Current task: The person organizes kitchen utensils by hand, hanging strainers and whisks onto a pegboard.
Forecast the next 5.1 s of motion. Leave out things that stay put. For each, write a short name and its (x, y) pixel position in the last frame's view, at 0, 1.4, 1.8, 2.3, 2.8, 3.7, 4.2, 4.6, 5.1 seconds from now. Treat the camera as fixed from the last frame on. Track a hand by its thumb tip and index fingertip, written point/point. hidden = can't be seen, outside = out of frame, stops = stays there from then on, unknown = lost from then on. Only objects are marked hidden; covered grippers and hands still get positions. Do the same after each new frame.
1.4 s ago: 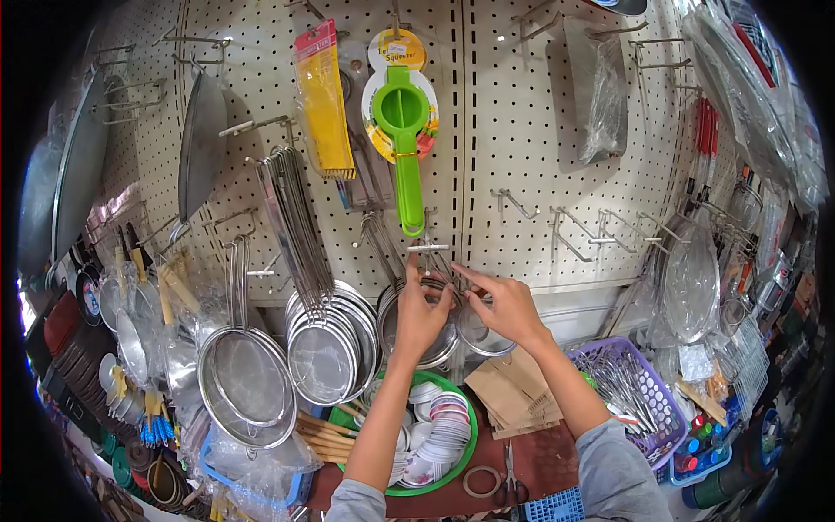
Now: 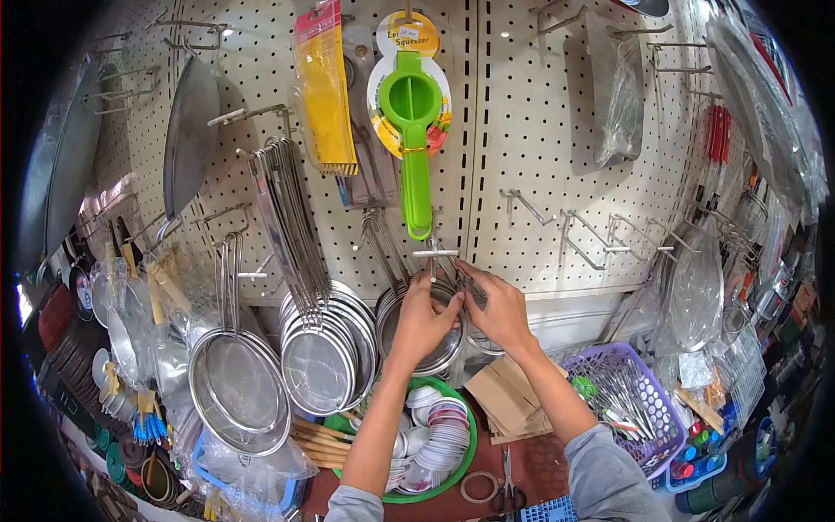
small steel mesh strainer: hidden (620, 446) (620, 446) (622, 448) (626, 444) (626, 445) (645, 442) (635, 441) (582, 467)
left hand: (458, 297)/(437, 268) (611, 447)/(611, 446) (612, 430)/(613, 427) (610, 423)/(608, 420) (610, 424)/(607, 422) (610, 424)/(606, 421) (619, 420)/(612, 411) (609, 428)/(603, 429) (555, 458)/(554, 448)
right hand: (467, 294)/(461, 261) (620, 445)/(620, 431) (615, 434)/(613, 417) (609, 431)/(606, 422) (610, 427)/(612, 420) (611, 424)/(609, 419) (637, 410)/(636, 402) (625, 418)/(620, 406) (573, 456)/(564, 439)

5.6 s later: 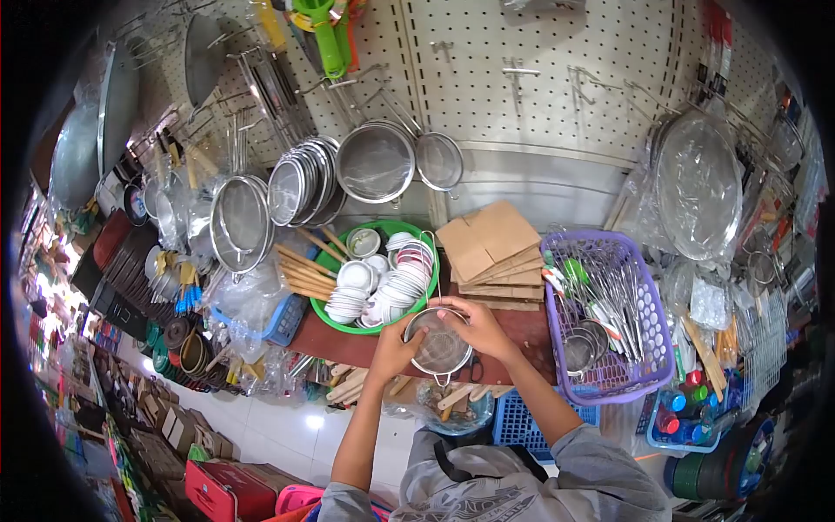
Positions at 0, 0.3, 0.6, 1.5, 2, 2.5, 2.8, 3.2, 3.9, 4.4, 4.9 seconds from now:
small steel mesh strainer: (438, 341) (427, 323) (419, 263) (425, 157) (434, 158) (443, 164) (441, 168) (432, 168) (439, 162) stops
left hand: (425, 329)/(427, 316) (413, 312)/(412, 300) (403, 249)/(390, 227) (384, 126)/(349, 93) (395, 122)/(366, 87) (398, 123)/(384, 110) (398, 125)/(384, 107) (395, 138)/(376, 110) (494, 261)/(493, 255) (562, 329)/(564, 326) (583, 327)/(585, 322)
right hand: (439, 316)/(431, 301) (420, 290)/(415, 274) (404, 231)/(398, 207) (396, 127)/(379, 98) (400, 111)/(386, 89) (409, 115)/(392, 90) (411, 121)/(396, 94) (406, 133)/(395, 102) (498, 275)/(497, 242) (570, 344)/(572, 317) (595, 335)/(596, 317)

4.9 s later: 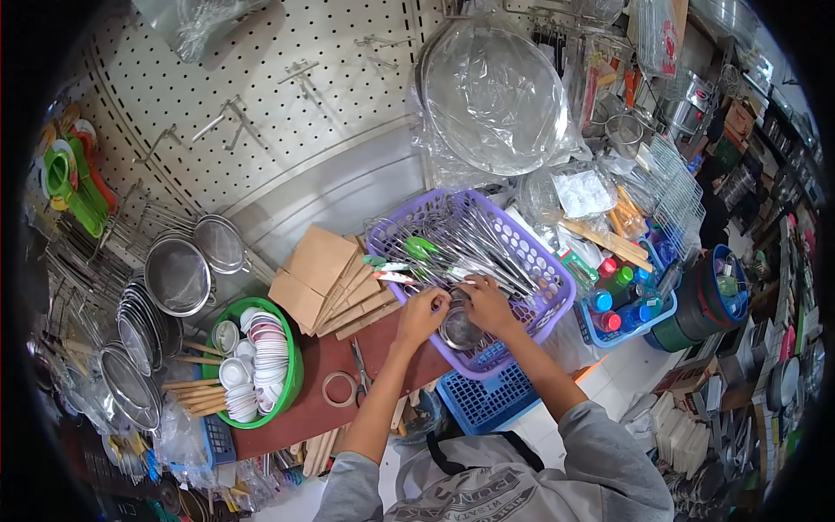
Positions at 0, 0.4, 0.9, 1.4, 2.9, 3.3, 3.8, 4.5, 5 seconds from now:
small steel mesh strainer: (461, 328) (461, 328) (464, 322) (469, 282) (289, 395) (250, 381) (182, 319) (176, 264) (187, 255)
left hand: (446, 303)/(446, 297) (448, 303)/(447, 298) (450, 304)/(447, 299) (444, 287)/(434, 278) (274, 387)/(273, 378) (240, 370)/(236, 359) (164, 294)/(138, 275) (164, 243)/(127, 226) (167, 233)/(138, 214)
right hand: (467, 300)/(457, 284) (467, 298)/(457, 289) (464, 284)/(460, 280) (470, 265)/(467, 256) (284, 376)/(278, 364) (211, 343)/(201, 325) (156, 287)/(137, 266) (151, 233)/(138, 219) (161, 220)/(159, 212)

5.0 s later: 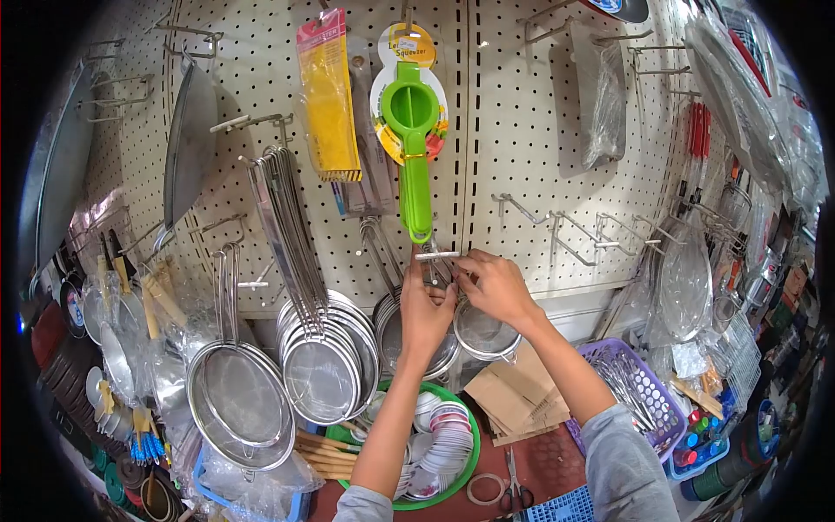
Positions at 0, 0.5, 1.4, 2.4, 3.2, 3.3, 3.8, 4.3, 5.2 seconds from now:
small steel mesh strainer: (488, 328) (488, 328) (438, 373) stops
small steel mesh strainer: (610, 448) (610, 448) (610, 448) (610, 448) (607, 455) (609, 453) (620, 432) (619, 435) (546, 474)
left hand: (451, 290)/(413, 244) (459, 289)/(421, 251) (512, 354)/(499, 325) (620, 437)/(619, 435) (608, 437)/(604, 437) (610, 436)/(605, 436) (611, 431)/(608, 417) (614, 422)/(608, 420) (533, 461)/(529, 451)
right hand: (461, 275)/(455, 264) (466, 281)/(448, 258) (524, 354)/(516, 328) (618, 443)/(617, 429) (608, 440)/(604, 435) (609, 439)/(605, 435) (631, 413)/(628, 408) (632, 415)/(628, 409) (557, 451)/(545, 441)

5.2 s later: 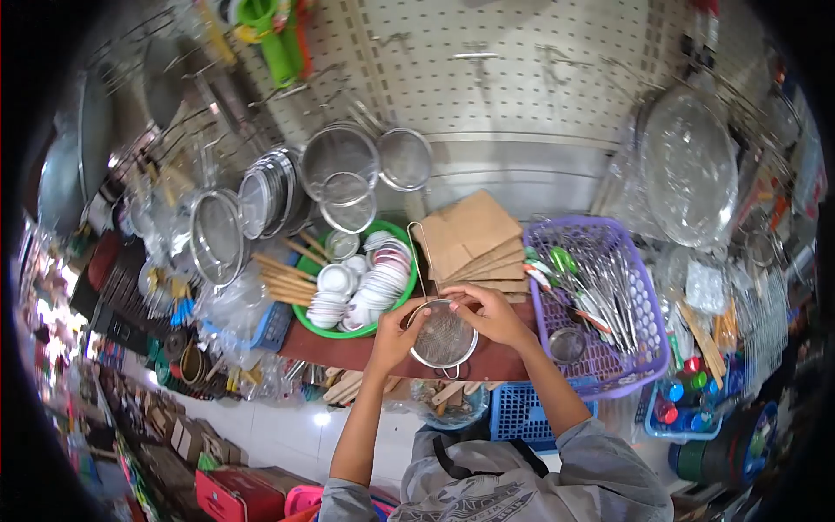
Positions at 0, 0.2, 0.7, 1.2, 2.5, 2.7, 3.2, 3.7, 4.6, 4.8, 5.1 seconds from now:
small steel mesh strainer: (442, 334) (413, 330) (370, 289) (332, 219) (377, 177) (382, 175) (403, 163) stops
left hand: (429, 311)/(431, 300) (397, 310)/(397, 298) (353, 255)/(331, 227) (318, 155)/(297, 125) (343, 126)/(331, 104) (350, 123)/(338, 105) (361, 129)/(346, 115) (368, 150)/(361, 144) (532, 304)/(536, 298) (553, 320)/(556, 315) (568, 338)/(571, 335)
right hand: (453, 308)/(444, 292) (410, 294)/(402, 276) (361, 247)/(356, 231) (325, 173)/(326, 156) (355, 129)/(357, 113) (358, 125)/(358, 107) (369, 121)/(360, 106) (387, 146)/(380, 123) (539, 318)/(545, 294) (564, 335)/(571, 310) (569, 349)/(576, 332)

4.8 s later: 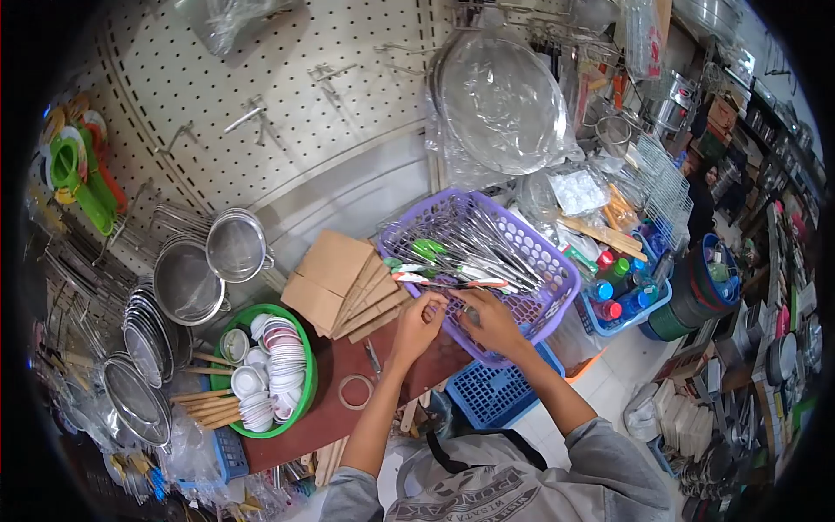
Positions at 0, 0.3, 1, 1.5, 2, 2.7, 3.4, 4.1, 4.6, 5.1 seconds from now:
small steel mesh strainer: (471, 317) (471, 317) (477, 321) (490, 312) (488, 304) (384, 349) (273, 362) (196, 287) (205, 256) (210, 256)
left hand: (443, 309)/(443, 303) (470, 314)/(471, 309) (475, 310)/(474, 307) (473, 305)/(472, 302) (461, 286)/(465, 280) (366, 341)/(364, 330) (239, 336)/(214, 312) (164, 257)/(140, 244) (179, 235)/(147, 220) (181, 233)/(153, 216)
right hand: (461, 316)/(453, 291) (479, 320)/(476, 302) (480, 311)/(473, 300) (485, 293)/(492, 289) (502, 293)/(500, 283) (368, 313)/(357, 293) (253, 332)/(230, 308) (167, 258)/(148, 238) (176, 228)/(162, 212) (184, 222)/(168, 210)

